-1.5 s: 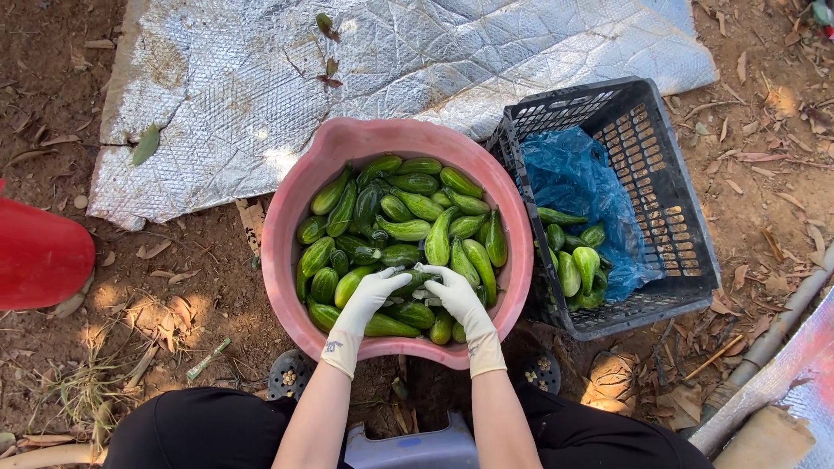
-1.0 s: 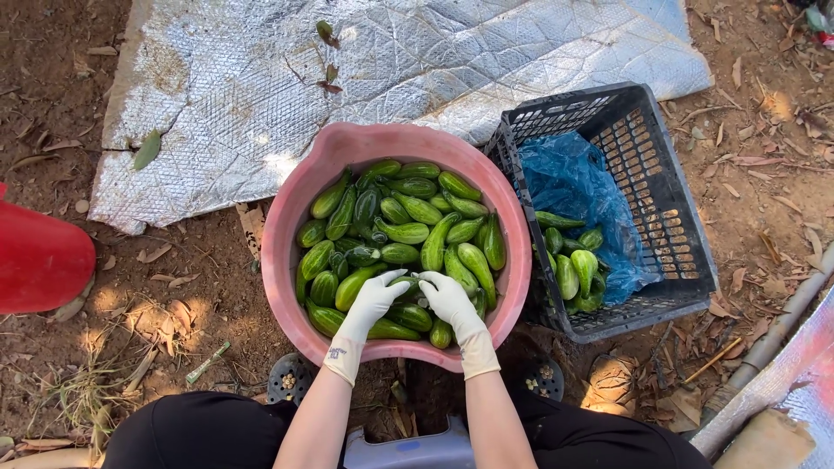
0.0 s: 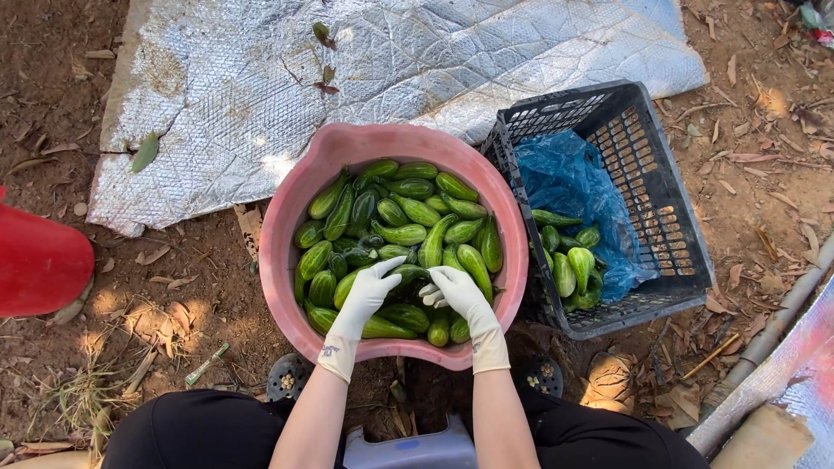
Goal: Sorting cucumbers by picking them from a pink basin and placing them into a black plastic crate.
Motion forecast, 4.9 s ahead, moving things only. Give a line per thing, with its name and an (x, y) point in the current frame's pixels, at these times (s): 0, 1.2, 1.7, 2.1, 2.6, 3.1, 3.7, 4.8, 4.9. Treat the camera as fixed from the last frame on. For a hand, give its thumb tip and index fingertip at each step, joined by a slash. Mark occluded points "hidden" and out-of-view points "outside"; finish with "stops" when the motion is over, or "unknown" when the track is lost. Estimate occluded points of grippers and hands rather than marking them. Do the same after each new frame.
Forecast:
dark green cucumber: (408, 275) (567, 244) (566, 263) (555, 257) stops
tapered green cucumber: hidden hidden (461, 327) (466, 316) (444, 291) (417, 302) (416, 299) stops
left hand: (403, 275)/(405, 256) (432, 329)/(422, 298) (400, 292)/(401, 268) (473, 330)/(449, 306) (452, 306)/(441, 288) (420, 312)/(412, 288) (421, 303)/(418, 288) (428, 293)/(417, 281) (430, 304)/(417, 281)
right hand: (432, 270)/(424, 271) (565, 254)/(571, 254) (559, 265)/(593, 262) (520, 254)/(526, 258) (455, 280)/(467, 292) (426, 292)/(434, 299) (426, 282)/(431, 293) (426, 283)/(427, 285) (424, 283)/(425, 287)

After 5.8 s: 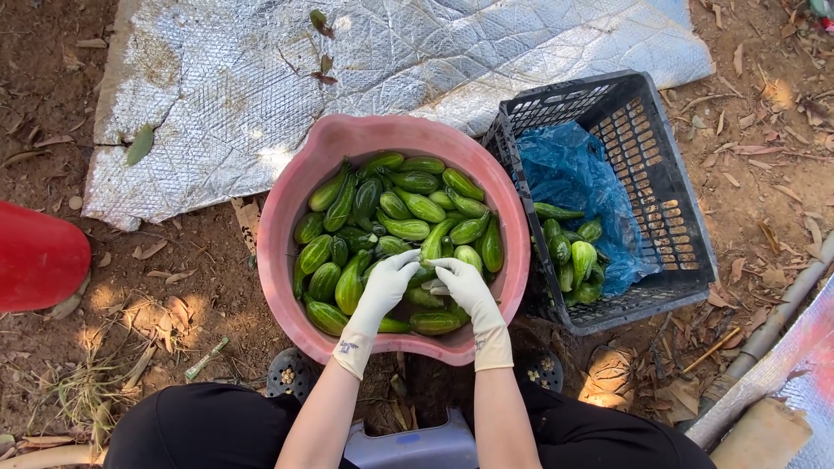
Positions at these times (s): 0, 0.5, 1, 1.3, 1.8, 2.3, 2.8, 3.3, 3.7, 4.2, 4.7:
left hand: (417, 262)/(419, 250) (427, 268)/(414, 251) (416, 282)/(411, 264) (408, 270)/(405, 267) (426, 265)/(428, 281) (430, 275)/(418, 278) (413, 261)/(419, 273) (422, 293)/(411, 263) (411, 287)/(416, 257) (401, 269)/(404, 260) (405, 276)/(396, 270)
right hand: (438, 265)/(429, 261) (436, 265)/(430, 264) (430, 286)/(420, 273) (419, 277)/(420, 282) (420, 259)/(430, 250) (428, 260)/(430, 262) (425, 254)/(419, 250) (417, 271)/(425, 280) (427, 269)/(424, 268) (424, 275)/(415, 265) (425, 280)/(423, 278)

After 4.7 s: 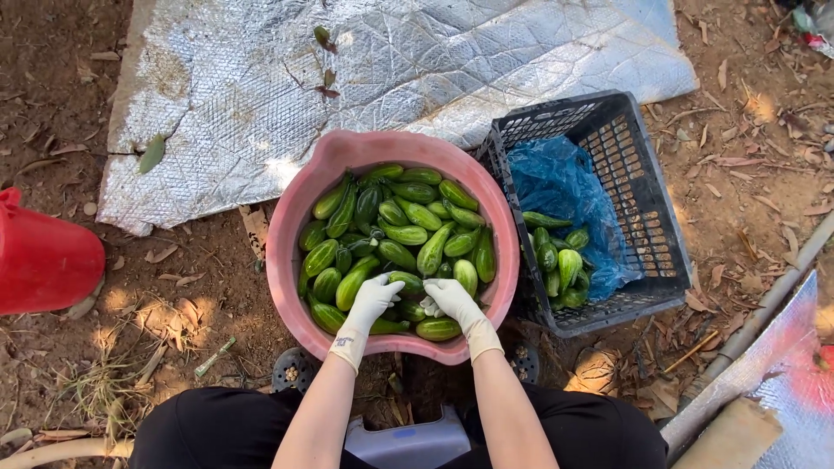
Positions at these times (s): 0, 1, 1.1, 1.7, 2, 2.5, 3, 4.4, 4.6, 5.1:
left hand: (404, 283)/(396, 275) (403, 270)/(400, 265) (405, 269)/(400, 266) (401, 284)/(394, 267) (403, 266)/(400, 255) (400, 270)/(403, 249) (398, 276)/(393, 269) (399, 286)/(394, 274) (403, 277)/(393, 266) (397, 285)/(394, 261)
right hand: (423, 285)/(421, 283) (412, 276)/(412, 272) (414, 278)/(410, 272) (416, 291)/(412, 281) (416, 266)/(414, 267) (418, 265)/(411, 257) (416, 286)/(411, 275) (416, 295)/(409, 282) (416, 280)/(410, 273) (411, 287)/(411, 276)

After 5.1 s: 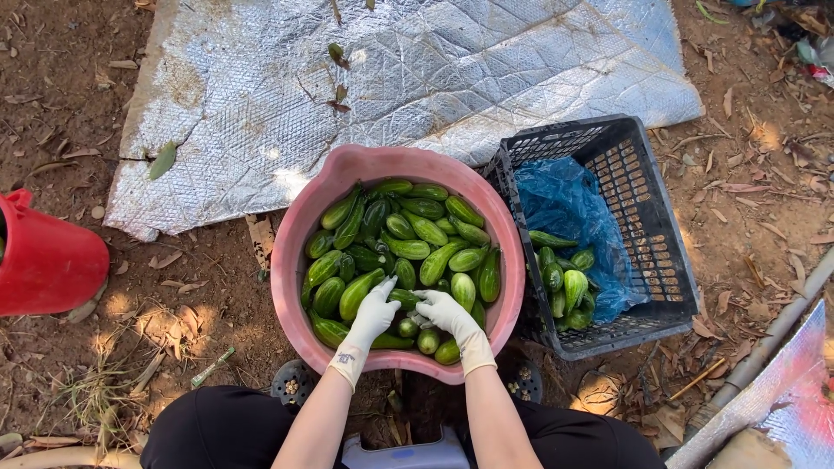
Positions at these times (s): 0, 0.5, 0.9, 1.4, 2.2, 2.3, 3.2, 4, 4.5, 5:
tapered green cucumber: (405, 300) (451, 270) (608, 284) (604, 308) stops
short green cucumber: (405, 272) (405, 272) (405, 272) (405, 272) (408, 279) (411, 277) (407, 292) (404, 293) (406, 288) (406, 300)
left hand: (399, 302)/(396, 277) (400, 288)/(394, 292) (400, 282)/(397, 287) (401, 282)/(400, 284) (398, 279)/(392, 280) (398, 278)/(390, 272) (406, 285)/(401, 283) (407, 291)/(398, 282) (414, 297)/(409, 282) (402, 300)/(394, 283)
right hand: (413, 304)/(413, 293) (461, 266)/(454, 255) (609, 285)/(612, 291) (591, 290)/(608, 307) (405, 298)/(417, 278) (399, 289)/(410, 280) (414, 285)/(415, 285) (420, 290)/(417, 286) (421, 279)/(422, 292) (421, 303)/(419, 298)

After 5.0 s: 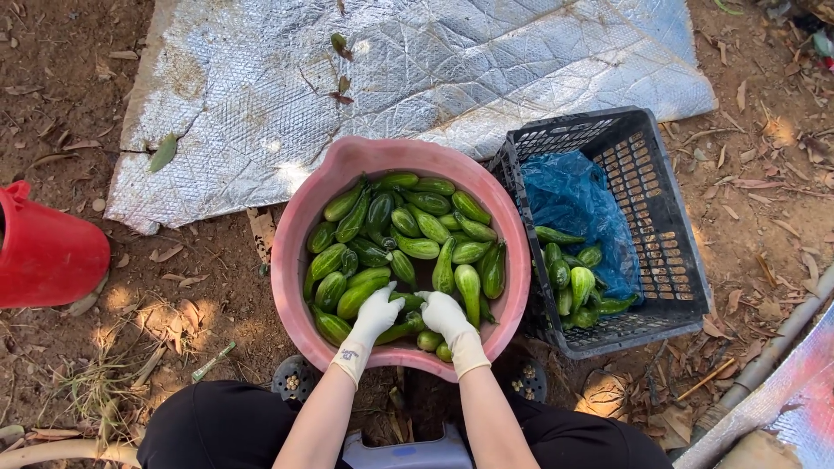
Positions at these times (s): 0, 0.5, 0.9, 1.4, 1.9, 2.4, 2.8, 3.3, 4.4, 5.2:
short green cucumber: (407, 301) (418, 291) (411, 289) (411, 299) (417, 281) (412, 295) stops
left hand: (403, 299)/(395, 282) (423, 300)/(420, 280) (409, 291)/(407, 277) (409, 294)/(405, 280) (423, 294)/(412, 277) (412, 302)/(413, 286) (419, 310)/(412, 289) (420, 307)/(417, 295) (421, 294)/(412, 275) (423, 301)/(412, 278)
right hand: (423, 303)/(420, 297) (427, 276)/(428, 283) (422, 291)/(419, 282) (426, 288)/(424, 290) (419, 278)/(429, 271) (425, 282)/(426, 288) (414, 282)/(423, 296) (414, 299)/(415, 291) (425, 298)/(424, 287) (421, 281)/(421, 284)

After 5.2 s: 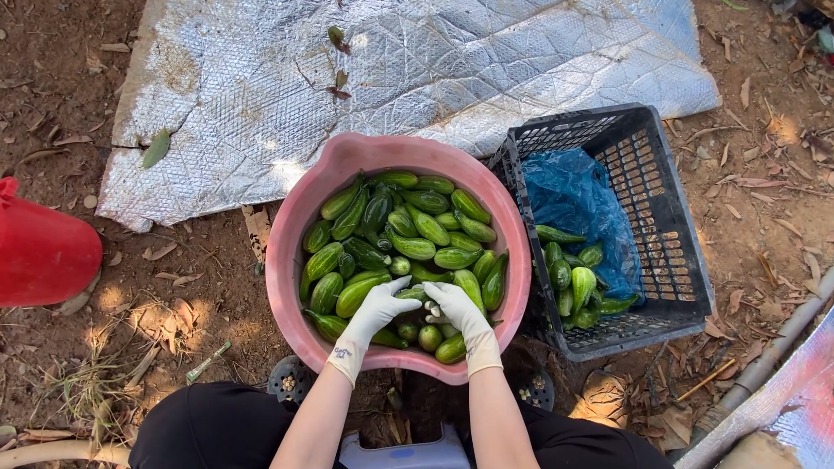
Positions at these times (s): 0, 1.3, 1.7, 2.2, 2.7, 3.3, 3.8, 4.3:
short green cucumber: (410, 296) (412, 296) (410, 294) (413, 274) (411, 296) (410, 294) (412, 301) (415, 290)
left hand: (423, 303)/(412, 279) (412, 305)/(407, 273) (413, 297)/(407, 277) (407, 267)/(409, 256) (410, 292)/(408, 275) (411, 297)/(406, 279) (402, 285)/(399, 283) (404, 299)/(413, 277)
right hand: (421, 283)/(421, 285) (426, 288)/(423, 281) (426, 291)/(421, 282) (437, 262)/(422, 249) (424, 291)/(420, 282) (423, 287)/(422, 286) (429, 309)/(415, 292) (427, 280)/(426, 278)

